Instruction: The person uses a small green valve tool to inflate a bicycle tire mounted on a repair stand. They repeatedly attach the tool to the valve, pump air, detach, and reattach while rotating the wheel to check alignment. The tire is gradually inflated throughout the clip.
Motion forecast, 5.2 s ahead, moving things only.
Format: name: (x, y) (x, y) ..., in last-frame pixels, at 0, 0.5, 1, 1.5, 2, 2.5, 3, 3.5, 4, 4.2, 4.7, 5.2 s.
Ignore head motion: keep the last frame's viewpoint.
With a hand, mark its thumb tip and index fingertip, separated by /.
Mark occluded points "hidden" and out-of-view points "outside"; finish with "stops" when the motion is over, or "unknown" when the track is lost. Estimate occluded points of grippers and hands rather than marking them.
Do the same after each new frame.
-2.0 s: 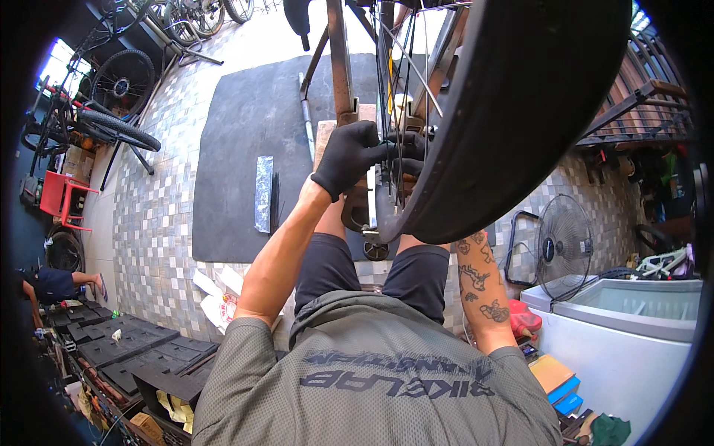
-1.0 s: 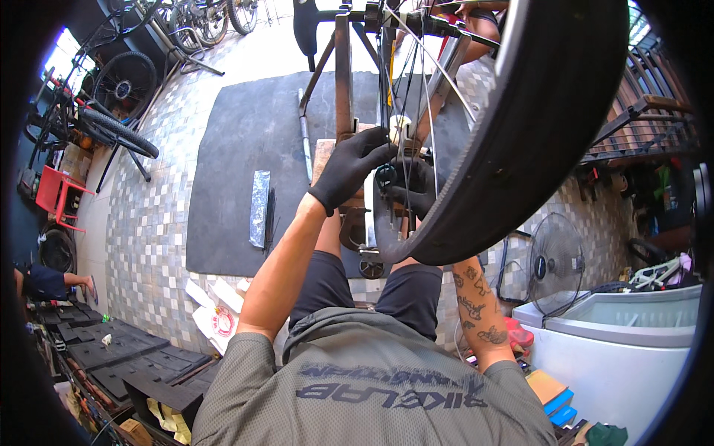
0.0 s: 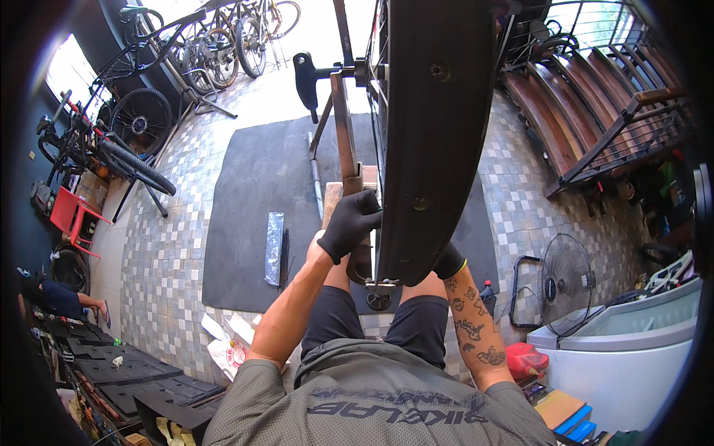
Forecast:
black spoked bicycle wheel: (430, 134) (416, 128) (346, 144) (294, 121) (290, 131) (279, 130) (287, 134) (292, 136) (289, 139) stops
small green spoke wrench: hidden hidden hidden (387, 190) (377, 219) (374, 216) (369, 213) (372, 212) (376, 212) (376, 211) (378, 205) (386, 210)
left hand: (387, 212)/(377, 216) (384, 208)/(383, 201) (376, 216)/(377, 209) (378, 192)/(368, 173) (384, 178)/(382, 160) (369, 174)/(365, 162) (367, 218)/(372, 206) (386, 210)/(366, 214) (373, 223)/(379, 211) (380, 217)/(367, 213) (361, 190)/(367, 187) (376, 193)/(380, 184)
right hand: (397, 225)/(389, 208) (387, 220)/(382, 207) (384, 224)/(376, 211) (394, 203)/(390, 195) (385, 236)/(383, 227) (380, 226)/(380, 204) (379, 224)/(372, 206) (381, 224)/(377, 204) (377, 224)/(369, 215) (384, 227)/(373, 215) (387, 217)/(383, 208) (390, 222)/(390, 216)

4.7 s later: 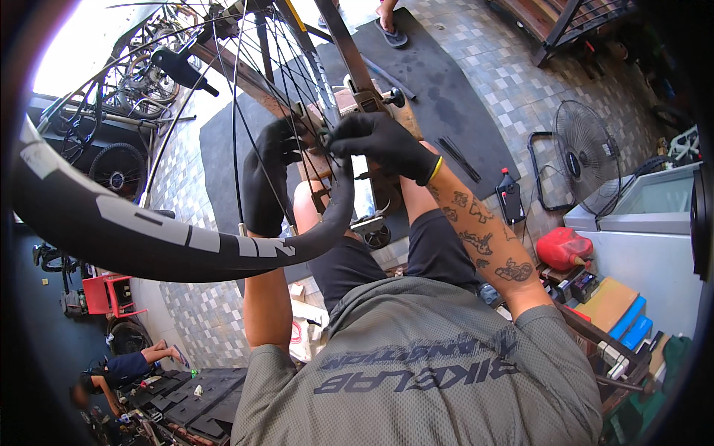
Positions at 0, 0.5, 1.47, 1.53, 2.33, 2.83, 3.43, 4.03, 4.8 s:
black spoked bicycle wheel: (195, 134) (201, 132) (196, 140) (196, 140) (198, 131) (200, 139) (194, 135) (194, 134) (213, 81)
small green spoke wrench: (325, 138) (331, 141) (328, 144) (328, 142) (332, 141) (326, 140) (344, 119) (326, 155) hidden
left hand: (291, 135)/(302, 127) (311, 129)/(321, 115) (320, 121)/(312, 105) (318, 122)/(309, 108) (333, 134)/(321, 145) (335, 139)/(319, 149) (318, 119)/(316, 103) (320, 102)/(310, 85) (335, 153)/(332, 150)
right hand: (339, 148)/(333, 139) (341, 153)/(341, 146) (333, 145)/(326, 135) (332, 145)/(325, 135) (335, 151)/(327, 143) (341, 162)/(332, 148) (351, 137)/(349, 128) (340, 161)/(329, 137) (341, 158)/(326, 138)

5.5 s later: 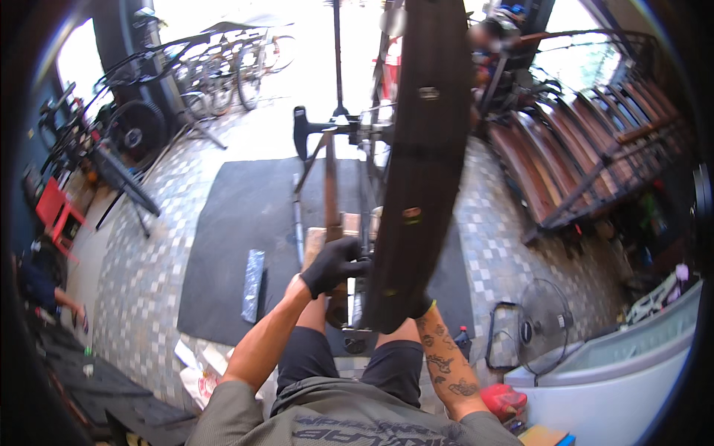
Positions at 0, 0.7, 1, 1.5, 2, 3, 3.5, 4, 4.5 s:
black spoked bicycle wheel: (413, 162) (286, 175) (271, 186) (265, 196) (266, 196) (276, 194) stops
small green spoke wrench: hidden (383, 241) (363, 256) (358, 257) (353, 256) (354, 260) (376, 233) (357, 270) (353, 270)
left hand: (368, 263)/(358, 258) (356, 239)/(359, 231) (359, 239)/(359, 222) (362, 240)/(359, 220) (349, 251)/(353, 250) (359, 266)/(353, 261) (362, 241)/(357, 222) (366, 230)/(363, 210) (340, 232)/(343, 227)
right hand: (367, 274)/(356, 261) (381, 255)/(380, 247) (368, 265)/(366, 258) (362, 265)/(359, 259) (361, 265)/(357, 252) (359, 273)/(355, 258) (375, 249)/(374, 240) (363, 283)/(360, 275) (360, 275)/(356, 254)

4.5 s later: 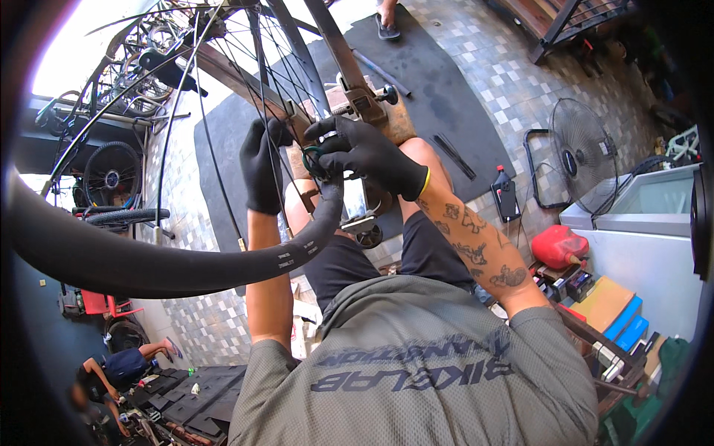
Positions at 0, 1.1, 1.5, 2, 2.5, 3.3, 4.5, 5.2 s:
small green spoke wrench: (312, 159) (311, 153) (315, 145) (321, 133) (316, 155) (314, 149) (312, 149) (318, 140)
left hand: (282, 126)/(287, 118) (308, 161)/(320, 146) (322, 144)/(308, 154) (301, 139)/(307, 124) (305, 128)/(308, 112) (316, 152)/(321, 144) (314, 156)/(321, 143) (315, 143)/(308, 128)
right hand: (320, 162)/(310, 139) (323, 166)/(304, 149) (332, 160)/(319, 146) (335, 150)/(333, 139) (326, 164)/(317, 145) (330, 158)/(318, 140) (323, 162)/(318, 155) (326, 163)/(324, 156)

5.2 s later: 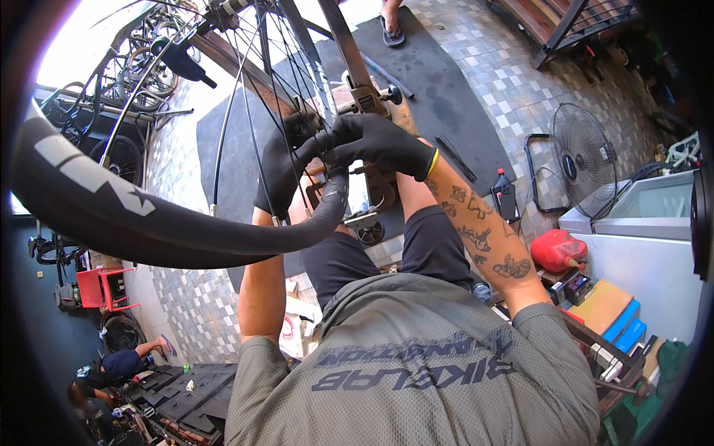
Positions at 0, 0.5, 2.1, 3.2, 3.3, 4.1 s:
black spoked bicycle wheel: (195, 128) (196, 129) (196, 130) (197, 144) (196, 146) (194, 136)
small green spoke wrench: (324, 136) (320, 127) (332, 152) (335, 108) (335, 112) (322, 146)
left hand: (321, 138)/(314, 124) (319, 119)/(311, 98) (320, 148)/(319, 134) (285, 131)/(302, 118) (309, 139)/(312, 123) (313, 123)/(314, 105)
right hand: (332, 158)/(330, 152) (324, 130)/(327, 128) (331, 160)/(316, 136) (339, 122)/(337, 114) (347, 126)/(345, 119) (333, 152)/(328, 143)

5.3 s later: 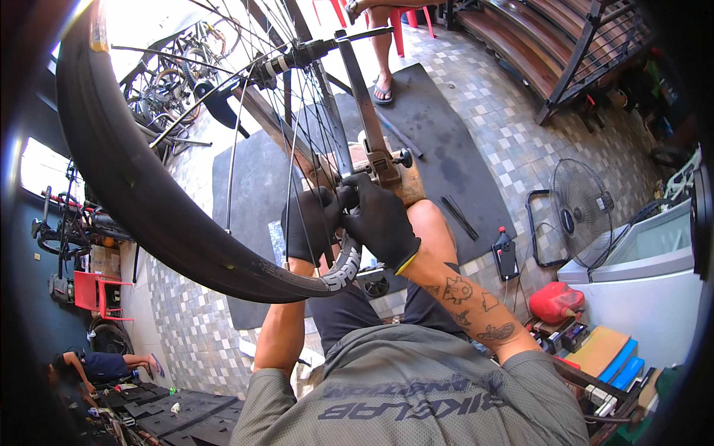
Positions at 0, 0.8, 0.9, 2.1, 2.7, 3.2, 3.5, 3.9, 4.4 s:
black spoked bicycle wheel: (223, 151) (220, 166) (223, 171) (226, 177) (225, 173) (226, 172) (227, 164) (225, 169) (228, 175)
small green spoke wrench: hidden (343, 180) (347, 180) (358, 162) (339, 213) stops
left hand: (348, 191)/(333, 209) (334, 174)/(331, 156) (335, 172)/(331, 155) (337, 171)/(333, 154) (337, 162)/(331, 141) (328, 212)/(334, 201) (342, 210)/(341, 206) (344, 209)/(332, 214) (343, 212)/(341, 208)
right hand: (336, 211)/(348, 185) (346, 193)/(339, 182) (350, 192)/(347, 180) (356, 171)/(359, 169) (345, 217)/(344, 208) (343, 214)/(336, 194) (348, 223)/(337, 195) stops

